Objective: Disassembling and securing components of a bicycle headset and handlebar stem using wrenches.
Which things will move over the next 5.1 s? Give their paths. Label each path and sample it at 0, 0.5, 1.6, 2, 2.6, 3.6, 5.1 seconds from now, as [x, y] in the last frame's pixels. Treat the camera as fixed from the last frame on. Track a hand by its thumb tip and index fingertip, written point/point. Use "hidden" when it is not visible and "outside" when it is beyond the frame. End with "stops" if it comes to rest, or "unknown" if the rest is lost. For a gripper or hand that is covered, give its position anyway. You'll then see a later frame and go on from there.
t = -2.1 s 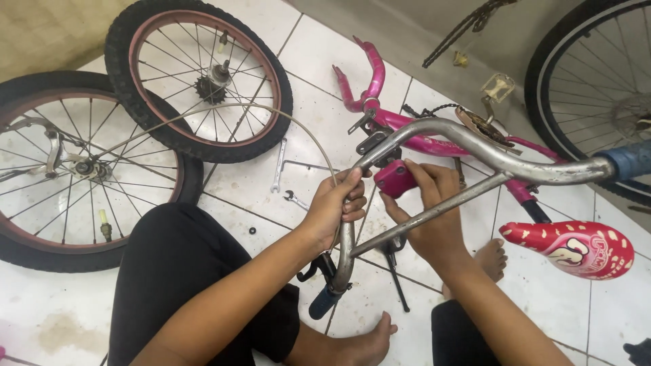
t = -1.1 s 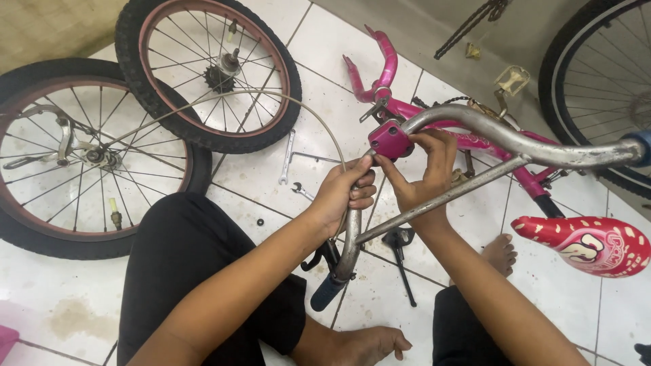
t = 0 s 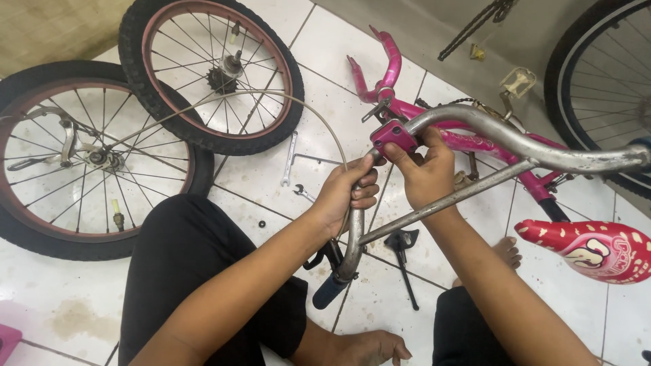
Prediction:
silver handlebar with blue grips: [432, 116] [434, 114] [432, 117] [427, 125] [419, 140] [409, 176] [296, 78]
pink stem clamp cap: [393, 139] [392, 138] [390, 132] [384, 135] [381, 146] [367, 159] [215, 113]
left hand: [369, 154]/[384, 163] [364, 151]/[376, 161] [375, 137]/[377, 136] [367, 141]/[370, 143] [361, 140]/[370, 138] [349, 150]/[367, 151] [238, 108]/[227, 97]
right hand: [383, 145]/[401, 127] [380, 144]/[398, 131] [383, 141]/[400, 131] [378, 146]/[394, 138] [384, 161]/[421, 134] [368, 263]/[398, 183] [295, 93]/[288, 87]

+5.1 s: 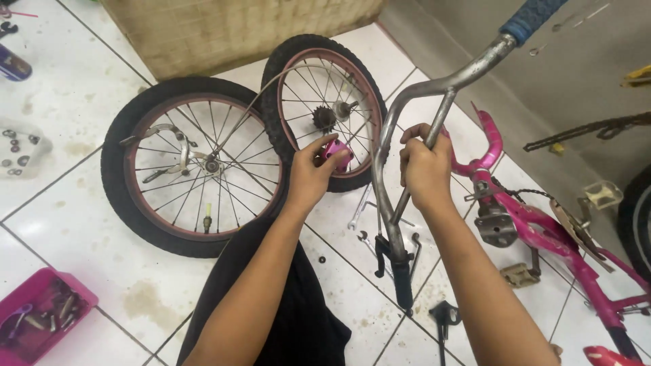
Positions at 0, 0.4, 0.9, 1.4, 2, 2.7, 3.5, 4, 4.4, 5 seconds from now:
silver handlebar with blue grips: [392, 127] [367, 89] [352, 123] stops
pink stem clamp cap: [337, 155] [313, 134] [309, 137] [314, 139] [204, 194] [65, 332] [25, 358] [25, 358] hidden hidden
left hand: [348, 150]/[337, 136] [310, 123]/[308, 111] [310, 129]/[299, 119] [308, 132]/[307, 129] [173, 194]/[175, 179] [36, 363]/[11, 347] [77, 306]/[58, 276] [294, 272]/[299, 232] [422, 301]/[444, 269] outside/[538, 343]
right hand: [408, 153]/[401, 145] [361, 101]/[379, 90] [321, 116]/[320, 113] [337, 145]/[337, 133] [199, 196]/[197, 178] [43, 343]/[42, 323] [69, 294]/[66, 280] [293, 252]/[293, 236] [429, 289]/[431, 272] [522, 361]/[521, 339]

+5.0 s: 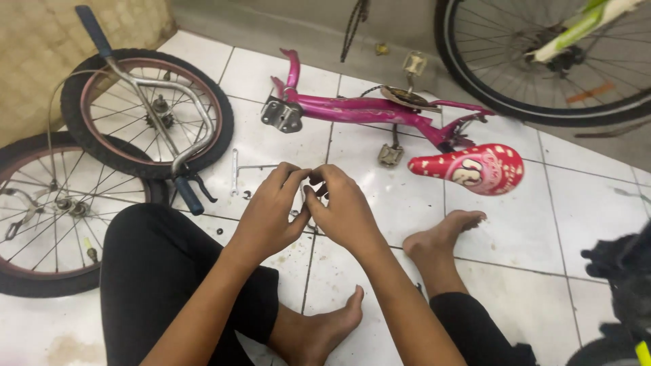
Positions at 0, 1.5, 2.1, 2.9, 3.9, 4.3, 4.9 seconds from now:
pink bicycle frame with red saddle: [364, 111] [364, 111] [351, 117] [366, 158] [362, 151] [362, 154] [376, 157]
left hand: [308, 205]/[312, 173] [257, 124]/[242, 112] [284, 139]/[270, 123] [284, 88]/[243, 29] [306, 146]/[297, 124] [306, 156]/[292, 132] [278, 167]/[285, 131]
right hand: [309, 193]/[310, 180] [479, 198]/[456, 217] [442, 173]/[440, 175] [532, 141]/[532, 132] [500, 138]/[483, 137] [506, 145]/[492, 149] [267, 118]/[294, 65]

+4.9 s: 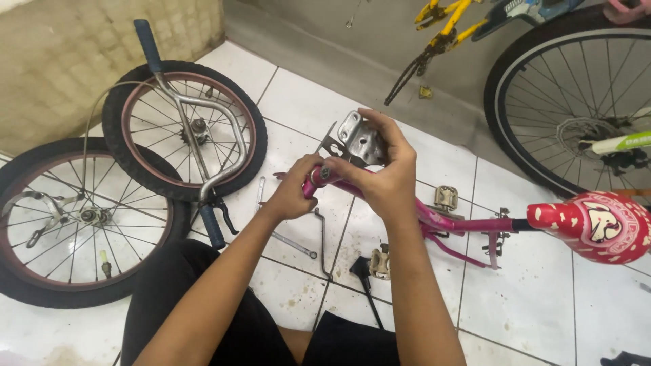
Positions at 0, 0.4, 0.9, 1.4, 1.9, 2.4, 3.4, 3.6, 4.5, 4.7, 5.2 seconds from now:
silver handlebar with blue grips: [222, 117] [222, 117] [222, 117] [222, 117] [222, 117] [222, 117] [222, 117] [222, 117] [222, 117] [232, 136] [230, 141]
pink stem clamp cap: hidden hidden hidden hidden outside outside outside outside [107, 238] [116, 238] [118, 233]
left hand: [313, 200]/[327, 166] [314, 195]/[323, 167] [313, 194]/[321, 166] [324, 199]/[321, 152] [251, 216]/[253, 181] outside outside outside [122, 250]/[90, 224] [136, 248]/[103, 222] [130, 239]/[113, 207]
right hand: [322, 167]/[360, 115] [332, 145]/[348, 128] [330, 145]/[344, 126] [331, 156]/[358, 113] [273, 188]/[273, 167] outside outside outside [184, 205]/[190, 188] [193, 236]/[215, 195] [215, 227]/[219, 192]

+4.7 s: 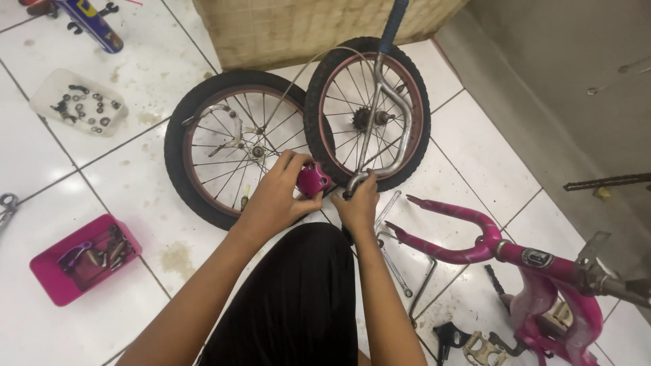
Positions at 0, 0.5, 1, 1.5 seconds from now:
silver handlebar with blue grips: [399, 120] [393, 123] [423, 154] [452, 165]
pink stem clamp cap: [312, 180] [322, 179] [355, 186] [432, 234]
left hand: [325, 198]/[311, 161] [333, 192]/[329, 155] [360, 191]/[376, 188] [462, 236]/[462, 211]
right hand: [334, 196]/[369, 171] [355, 200]/[373, 170] [419, 258]/[433, 202] [464, 287]/[482, 231]

